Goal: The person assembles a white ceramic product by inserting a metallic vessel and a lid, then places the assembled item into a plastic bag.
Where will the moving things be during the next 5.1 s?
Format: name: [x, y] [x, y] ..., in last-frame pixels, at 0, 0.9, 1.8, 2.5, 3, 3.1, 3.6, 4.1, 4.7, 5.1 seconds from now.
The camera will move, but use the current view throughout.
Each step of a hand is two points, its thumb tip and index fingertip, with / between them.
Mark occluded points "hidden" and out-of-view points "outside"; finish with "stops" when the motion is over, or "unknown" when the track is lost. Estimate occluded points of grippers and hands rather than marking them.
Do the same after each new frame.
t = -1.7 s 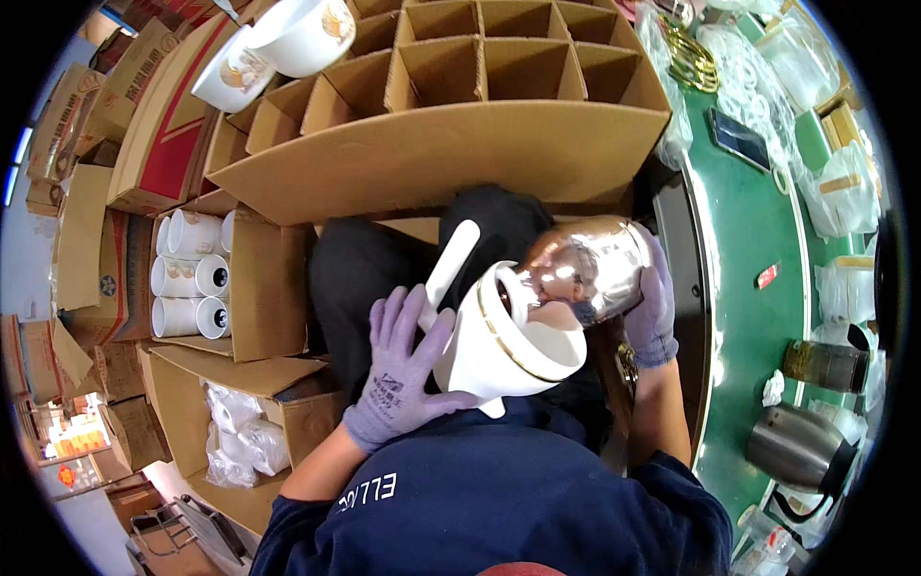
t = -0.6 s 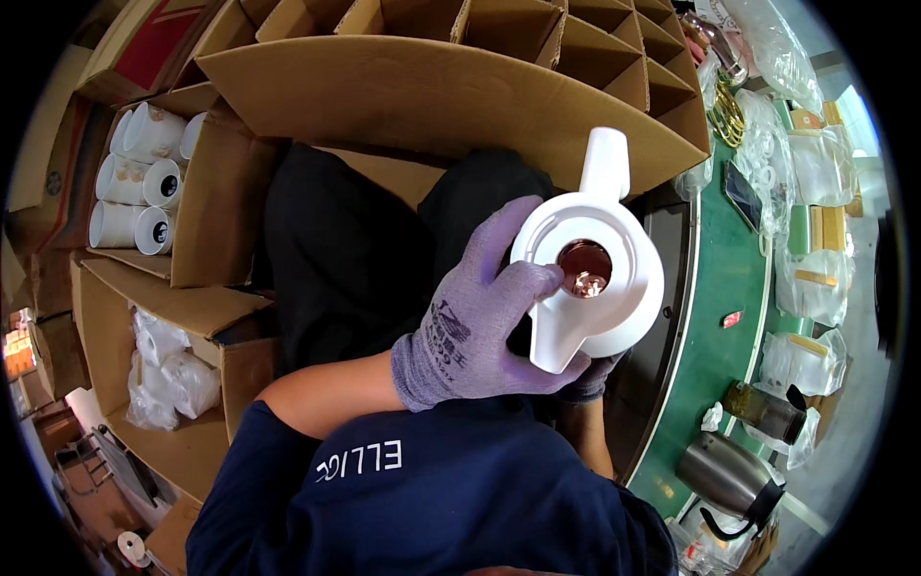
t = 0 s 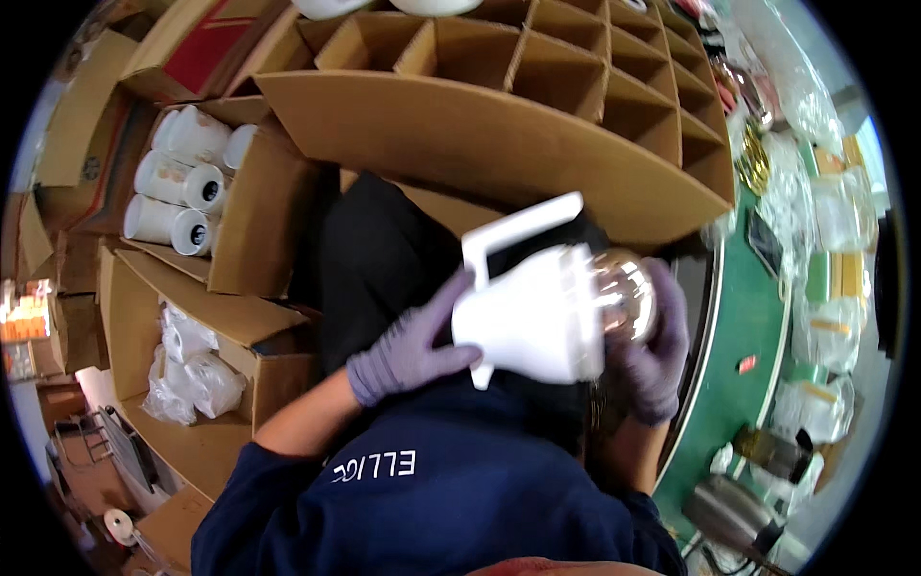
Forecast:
white jug top with handle: [525, 310] [517, 365] [502, 393] [512, 392] [521, 380] [520, 377] [498, 384] [527, 412] [459, 405] [466, 360]
shiny metallic flask liner: [619, 295] [530, 286] hidden hidden hidden hidden hidden hidden hidden hidden
white jug base with gold print: [435, 4] [607, 93] [504, 287] [495, 302] [500, 301] [503, 292] [511, 304] [545, 330] [505, 342] [495, 266]
left hand: [479, 357]/[471, 269] [554, 168]/[565, 123] [447, 317]/[477, 181] [468, 230]/[487, 192] [467, 228]/[491, 182] [455, 212]/[474, 177] [483, 245]/[535, 227] [522, 309]/[561, 245] [396, 355]/[384, 316] [382, 389]/[393, 323]
right hand: [617, 337]/[647, 266] [725, 125]/[653, 89] [547, 323]/[587, 207] [548, 373]/[544, 245] [540, 385]/[549, 222] [539, 400]/[548, 231] [473, 397]/[518, 243] [575, 338]/[573, 296] [539, 288]/[546, 294] [581, 224]/[576, 208]

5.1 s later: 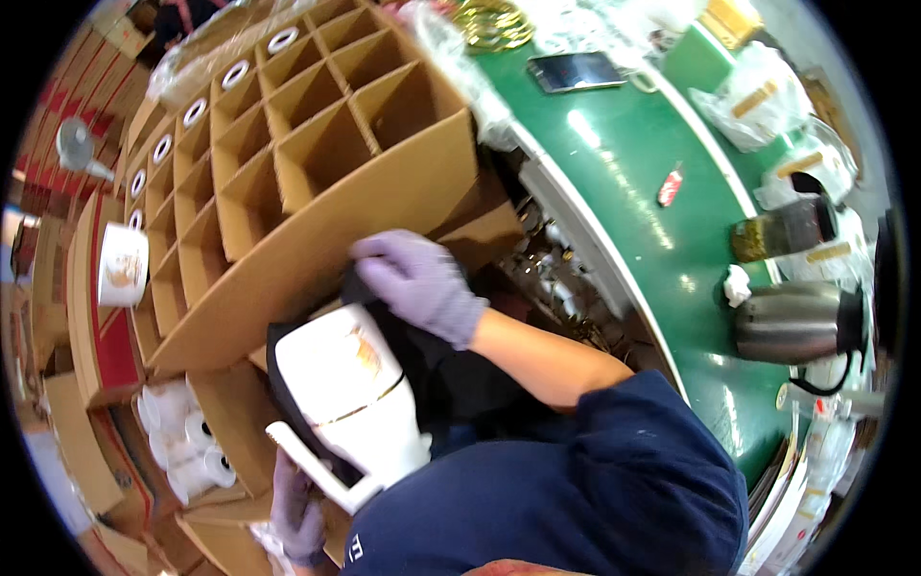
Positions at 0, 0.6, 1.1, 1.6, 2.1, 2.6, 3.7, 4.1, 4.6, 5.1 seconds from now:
white jug top with handle: [374, 439] [399, 435] [379, 370] [339, 384] [382, 354] [358, 371] [372, 360] [377, 353] [399, 353] [350, 476]
shiny metallic flask liner: hidden hidden [387, 369] [339, 380] [377, 354] hidden hidden hidden hidden hidden
white jug base with gold print: [338, 363] [327, 376] [308, 348] [369, 360] [332, 367] [320, 384] [316, 376] [319, 376] [317, 376] [338, 409]
white jug lid: hidden hidden hidden hidden [525, 270] [346, 359] [379, 351] [380, 322] [425, 362] [342, 513]
left hand: [328, 497]/[303, 454] [381, 444]/[381, 430] [302, 384]/[291, 392] [317, 408]/[304, 401] [340, 407]/[324, 394] [344, 413]/[325, 401] [354, 408]/[336, 400] [354, 408]/[338, 400] [383, 398]/[373, 393] [253, 511]/[232, 522]
right hand: [361, 278]/[354, 265] [458, 293]/[444, 272] [580, 275]/[580, 267] [559, 275]/[566, 276] [520, 294]/[539, 251] [407, 383]/[306, 385] [396, 386]/[316, 338] [386, 461]/[343, 390] [430, 368]/[406, 341] [443, 227]/[430, 202]

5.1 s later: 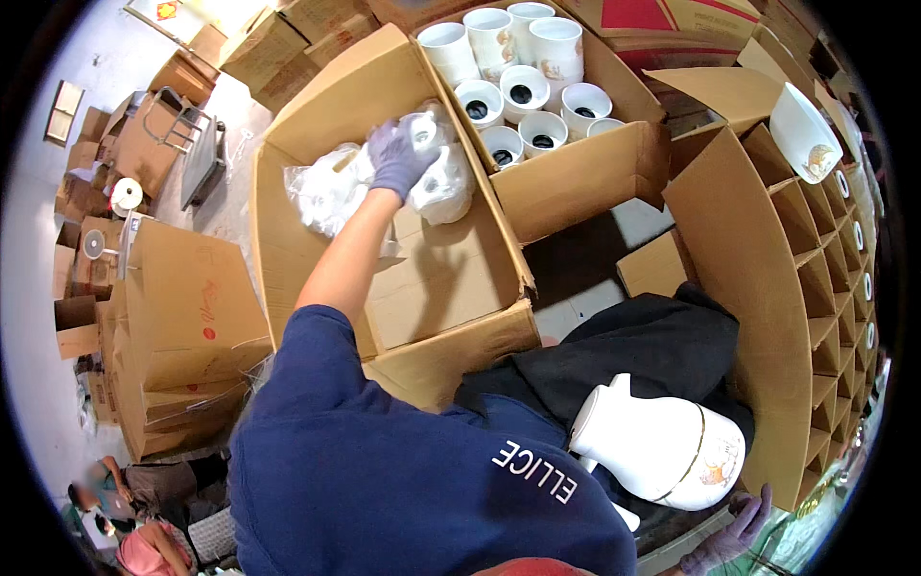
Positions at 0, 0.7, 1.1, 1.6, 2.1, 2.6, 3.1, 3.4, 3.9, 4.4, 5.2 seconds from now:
white jug top with handle: [636, 439] [636, 439] [636, 439] [636, 439] [636, 439] [636, 439] [636, 439] [658, 485] [613, 453] hidden hidden
white jug base with gold print: [709, 458] [709, 458] [709, 458] [709, 458] [709, 458] [709, 458] [709, 458] [727, 438] [719, 409] hidden hidden
white jug base with gold print: [806, 134] [806, 134] [806, 134] [806, 134] [806, 134] [806, 134] [806, 134] [806, 134] [806, 134] [806, 134] [835, 165]
clear plastic bag: [417, 141] [830, 329] [848, 372] [775, 392] [783, 336] [772, 350] [739, 395] [747, 412] [686, 413] hidden hidden
right hand: [760, 493]/[769, 476] [869, 340]/[865, 316] unknown

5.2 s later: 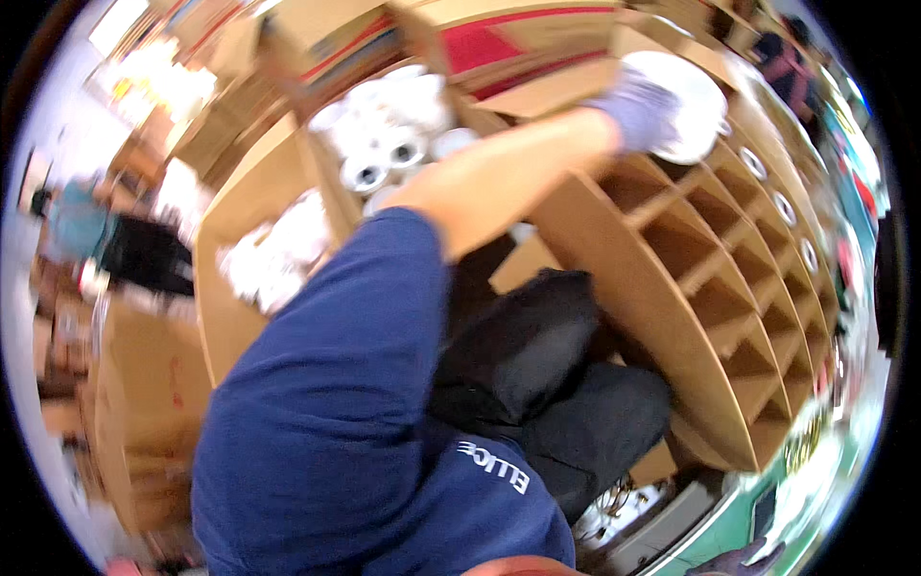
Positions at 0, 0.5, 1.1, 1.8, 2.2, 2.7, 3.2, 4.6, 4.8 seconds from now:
white jug base with gold print: [676, 107] [662, 133] stops
white jug top with handle: hidden [279, 239] [287, 208] [568, 424] [562, 428] [562, 428] [539, 439] [549, 416] [549, 416]
gold trim ring: hidden hidden hidden hidden [794, 446] [600, 406] [537, 446] [553, 418] [553, 418]
shiny metallic flask liner: [768, 184] [768, 184] [768, 184] [768, 184] [768, 184] hidden hidden [820, 180] [801, 254]
left hand: [676, 140]/[677, 115] [307, 264]/[305, 234] [276, 252]/[255, 226] [537, 427]/[567, 416] [555, 345]/[567, 339] [563, 385]/[597, 361] [486, 467]/[527, 415] [591, 318]/[605, 259] [724, 345]/[752, 167]
right hand: [766, 540]/[778, 550] [753, 424]/[770, 408] [531, 423]/[567, 375] [809, 446]/[816, 443] [806, 466]/[809, 462] [603, 471]/[606, 453] [531, 498]/[563, 487] [825, 179]/[844, 173] [821, 261]/[855, 213]

